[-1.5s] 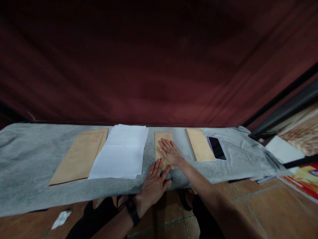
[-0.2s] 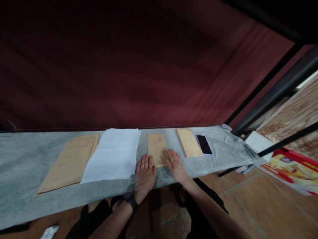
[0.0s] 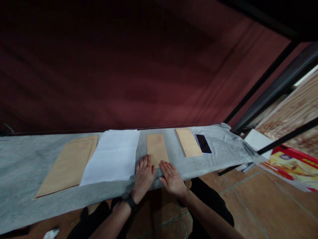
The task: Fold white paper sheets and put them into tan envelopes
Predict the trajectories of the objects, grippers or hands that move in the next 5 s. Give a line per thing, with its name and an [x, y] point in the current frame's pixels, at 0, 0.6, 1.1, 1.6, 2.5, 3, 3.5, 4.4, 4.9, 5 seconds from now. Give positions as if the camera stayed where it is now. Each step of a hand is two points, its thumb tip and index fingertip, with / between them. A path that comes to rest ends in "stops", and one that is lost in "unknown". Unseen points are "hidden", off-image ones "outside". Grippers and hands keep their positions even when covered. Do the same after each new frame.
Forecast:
left hand: [152, 167]/[151, 155] [161, 160]/[154, 148] [162, 160]/[157, 153] [157, 166]/[151, 154] [162, 169]/[161, 159] [161, 170]/[165, 164] [158, 172]/[162, 168] [156, 171]/[161, 168] [160, 157]/[159, 150] [160, 153]/[159, 146]
right hand: [161, 178]/[159, 165] [165, 166]/[162, 157] [166, 161]/[167, 164] [165, 164]/[163, 176] [162, 159]/[158, 154] [154, 146]/[153, 140] [154, 143]/[154, 136] [160, 163]/[158, 154] stops

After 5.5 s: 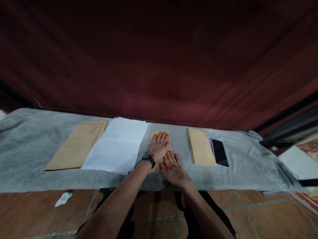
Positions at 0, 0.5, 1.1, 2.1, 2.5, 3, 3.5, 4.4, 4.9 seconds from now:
left hand: [167, 142]/[169, 135] [169, 155]/[168, 144] [169, 165]/[168, 152] [163, 162]/[159, 149] [161, 161]/[158, 149] [159, 159]/[158, 148] [161, 153]/[161, 143] [158, 155]/[156, 144] [163, 163]/[164, 151]
right hand: [162, 164]/[163, 154] [169, 162]/[167, 152] [168, 156]/[165, 149] [169, 155]/[171, 146] [168, 152]/[168, 143] [162, 152]/[164, 143] [164, 151]/[165, 143] [172, 150]/[175, 143] [160, 157]/[161, 148]

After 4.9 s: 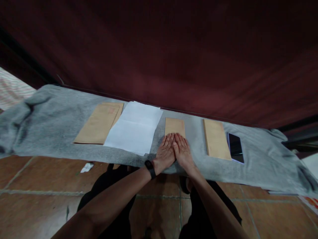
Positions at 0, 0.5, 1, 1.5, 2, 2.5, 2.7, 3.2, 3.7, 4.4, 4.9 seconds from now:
left hand: [176, 149]/[177, 138] [176, 151]/[173, 137] [175, 152]/[172, 137] [175, 151]/[172, 138] [173, 144]/[173, 134] [174, 139]/[173, 130] [174, 140]/[172, 130] [172, 142]/[170, 131] [178, 157]/[179, 144] [179, 158]/[180, 145] [179, 157]/[179, 143]
right hand: [174, 144]/[174, 135] [180, 145]/[183, 136] [182, 145]/[185, 136] [177, 145]/[176, 136] [175, 139]/[175, 131] [176, 136]/[178, 128] [176, 137]/[180, 129] [181, 139]/[184, 131] [183, 141]/[185, 133] [186, 142]/[184, 143] [181, 147]/[180, 145]

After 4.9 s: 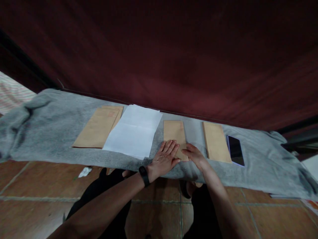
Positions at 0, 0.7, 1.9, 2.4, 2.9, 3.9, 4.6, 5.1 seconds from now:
small tan envelope: [175, 139] [180, 133] [175, 133] [175, 133] stops
left hand: [179, 161]/[179, 146] [177, 149]/[177, 141] [172, 147]/[170, 137] [169, 147]/[171, 139] [179, 157]/[179, 145] [181, 164]/[183, 154] [183, 166]/[184, 156] [183, 167]/[184, 156]
right hand: [181, 150]/[180, 148] [185, 145]/[189, 148] [184, 154]/[178, 141] [185, 153]/[178, 142] [184, 155]/[179, 144] [175, 145]/[173, 138] [170, 135]/[169, 129] [169, 126]/[170, 119]

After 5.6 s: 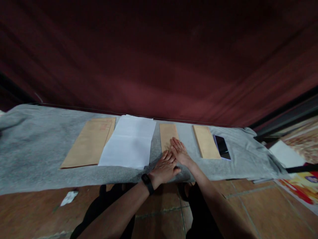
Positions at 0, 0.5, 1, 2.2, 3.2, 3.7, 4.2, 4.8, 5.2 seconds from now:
small tan envelope: [169, 141] [170, 141] [169, 130] [183, 140] [208, 142] stops
white paper sheet: [129, 141] [129, 141] [129, 141] [129, 141] [129, 141] [129, 141] [129, 141] [135, 140] [142, 142]
stack of white paper: [129, 142] [129, 142] [129, 142] [129, 142] [129, 142] [129, 142] [128, 143] [128, 141] [120, 145]
left hand: [181, 170]/[180, 159] [170, 160]/[171, 150] [167, 149]/[170, 145] [180, 156]/[178, 153] [178, 158]/[177, 158] [157, 143]/[160, 138] [128, 131]/[124, 127] [118, 129]/[115, 123] [141, 132]/[142, 126]
right hand: [172, 148]/[170, 141] [179, 150]/[178, 147] [184, 145]/[174, 146] [186, 154]/[186, 152] [211, 159]/[206, 151] [189, 148]/[186, 144] [143, 148]/[146, 147] [153, 142]/[151, 143] [165, 139]/[163, 140]

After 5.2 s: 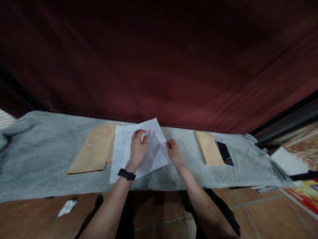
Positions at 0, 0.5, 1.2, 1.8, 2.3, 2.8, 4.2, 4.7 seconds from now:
white paper sheet: [147, 148] [182, 151] [175, 153] stops
stack of white paper: [126, 150] [135, 151] [127, 150] stops
left hand: [146, 138]/[148, 132] [165, 159]/[169, 154] [158, 157]/[161, 152] [187, 182]/[186, 167] [187, 180]/[189, 168] [182, 179]/[184, 169] [174, 150]/[174, 142] [162, 146]/[158, 139]
right hand: [168, 145]/[167, 146] [199, 152]/[200, 154] [192, 158]/[190, 155] [175, 158]/[171, 151] [170, 147]/[168, 140] [170, 137]/[170, 131] [179, 155]/[179, 147] [188, 157]/[190, 150]

